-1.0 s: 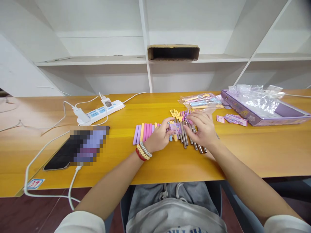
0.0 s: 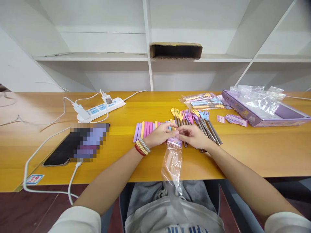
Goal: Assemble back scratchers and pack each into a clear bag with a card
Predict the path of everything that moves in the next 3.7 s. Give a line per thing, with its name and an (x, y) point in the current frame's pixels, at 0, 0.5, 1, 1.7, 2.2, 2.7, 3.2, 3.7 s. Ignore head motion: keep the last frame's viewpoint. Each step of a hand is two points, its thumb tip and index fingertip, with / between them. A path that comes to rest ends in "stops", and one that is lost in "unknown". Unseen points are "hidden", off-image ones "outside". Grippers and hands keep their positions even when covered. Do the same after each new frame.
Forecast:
clear plastic sleeve bag: (173, 170) (150, 171) (148, 171) (163, 157) (174, 163) (171, 161) (176, 164) (194, 163)
small purple card: (174, 142) (179, 133) (178, 135) (192, 121) (214, 107) hidden hidden hidden
left hand: (179, 133)/(179, 129) (177, 134)/(174, 130) (176, 134)/(178, 127) (171, 129)/(172, 120) (169, 128)/(170, 125) (170, 125)/(167, 116) (177, 133)/(176, 124) (171, 124)/(169, 123)
right hand: (177, 137)/(175, 135) (184, 126)/(185, 125) (182, 132)/(181, 133) (196, 120)/(197, 121) (220, 109)/(221, 107) (238, 113)/(238, 112) (181, 135)/(182, 137) (183, 133)/(179, 126)

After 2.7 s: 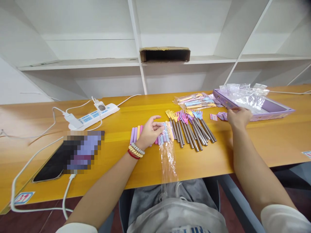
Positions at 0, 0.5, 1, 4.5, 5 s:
clear plastic sleeve bag: (168, 163) (173, 166) (191, 163) hidden hidden
left hand: (165, 128)/(161, 119) (172, 135)/(171, 125) (166, 126)/(164, 125) (170, 212)/(179, 200) (157, 114)/(161, 116)
right hand: (229, 111)/(229, 109) (176, 136)/(177, 138) (178, 134)/(174, 128) (205, 96)/(202, 96) (198, 104)/(193, 102)

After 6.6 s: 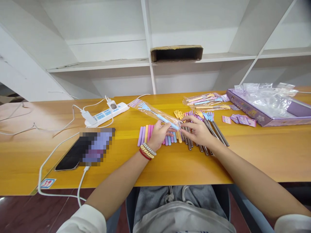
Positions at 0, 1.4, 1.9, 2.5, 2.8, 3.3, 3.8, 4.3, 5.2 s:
clear bag with purple card inside: (155, 114) (150, 114) (148, 110) (139, 112) (145, 112) (171, 138) (170, 120) (167, 120) (174, 122)
blue-clawed telescopic back scratcher: (156, 114) (164, 118) (167, 120) (175, 113) (203, 94) (200, 113) (184, 122) (184, 123) (188, 117)
blue handle grip: (169, 123) (178, 121) (180, 128) (189, 118) (207, 109) (206, 129) (194, 134) (195, 136) (194, 131)
left hand: (172, 123)/(169, 123) (159, 113)/(158, 118) (162, 115)/(162, 118) (141, 111)/(138, 110) (145, 113)/(141, 109) (171, 130)/(174, 121) (167, 120)/(162, 109) (169, 122)/(165, 115) (179, 131)/(176, 126)
right hand: (182, 131)/(180, 128) (190, 126)/(187, 125) (186, 132)/(181, 121) (193, 118)/(194, 124) (209, 107)/(203, 109) (195, 115)/(199, 121) (183, 139)/(186, 132) (185, 137)/(182, 131) (182, 127)/(186, 126)

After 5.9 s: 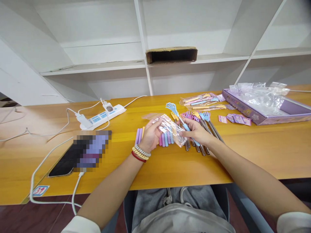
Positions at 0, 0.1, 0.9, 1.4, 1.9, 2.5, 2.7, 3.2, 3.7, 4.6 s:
clear bag with purple card inside: (166, 126) (166, 126) (145, 112) (146, 119) stops
blue-clawed telescopic back scratcher: (181, 120) (181, 120) (187, 117) (187, 118) (188, 122) (188, 115) (194, 110) (196, 110) (198, 113) (194, 113)
blue handle grip: (190, 133) (190, 133) (195, 133) (195, 133) (174, 131) (163, 122) (150, 117) (136, 115) (131, 117) (127, 117)
left hand: (163, 121)/(163, 117) (161, 119)/(163, 117) (145, 112)/(145, 108) (158, 120)/(160, 122) (177, 133)/(178, 129) (163, 123)/(163, 122) (151, 118)/(152, 117) (132, 115)/(135, 115) (127, 117)/(129, 116) (123, 116)/(125, 117)
right hand: (180, 133)/(179, 125) (179, 134)/(178, 126) (184, 121)/(185, 125) (186, 119)/(183, 124) (182, 128)/(178, 126) (200, 107)/(197, 111) (222, 97)/(219, 105) (248, 103)/(249, 107) (262, 105)/(263, 110) unknown

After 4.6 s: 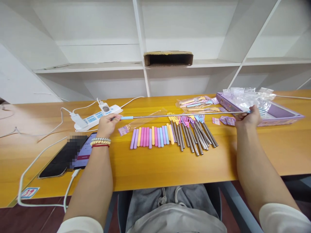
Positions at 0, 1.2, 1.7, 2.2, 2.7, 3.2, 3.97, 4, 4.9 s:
blue-clawed telescopic back scratcher: (190, 115) (183, 122) (183, 124) (178, 122) (184, 132) (181, 141) (179, 143) (179, 143) (181, 134)
blue handle grip: (124, 118) (167, 128) (165, 129) (165, 128) (167, 136) (164, 137) (161, 135) (161, 135) (147, 128)
left hand: (120, 117)/(121, 118) (170, 128)/(163, 137) (169, 130)/(165, 133) (167, 129)/(169, 124) (174, 136)/(171, 136) (171, 141)/(163, 142) (164, 136)/(159, 140) (164, 135)/(158, 139) (150, 127)/(145, 131)

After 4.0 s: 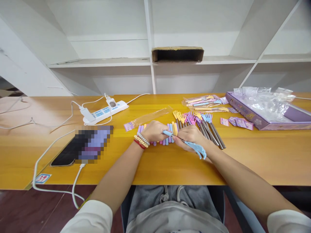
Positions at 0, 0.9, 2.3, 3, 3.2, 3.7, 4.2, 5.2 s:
blue-clawed telescopic back scratcher: (185, 142) (184, 134) (183, 121) (189, 115) (207, 107) (217, 129) (219, 132) (220, 136)
blue handle grip: (166, 133) (152, 125) (158, 128) (165, 132) (165, 128) (162, 122) (160, 119) (169, 125)
left hand: (169, 133)/(163, 137) (155, 124)/(150, 128) (161, 129)/(164, 130) (170, 132)/(170, 134) (170, 130)/(168, 127) (162, 124)/(162, 127) (160, 122)/(161, 119) (168, 127)/(168, 125)
right hand: (173, 140)/(184, 143) (183, 132)/(194, 139) (201, 110)/(201, 122) (192, 115)/(190, 112) (209, 105)/(207, 105) (213, 118)/(214, 121) (209, 123)/(211, 125) (199, 118)/(201, 121)

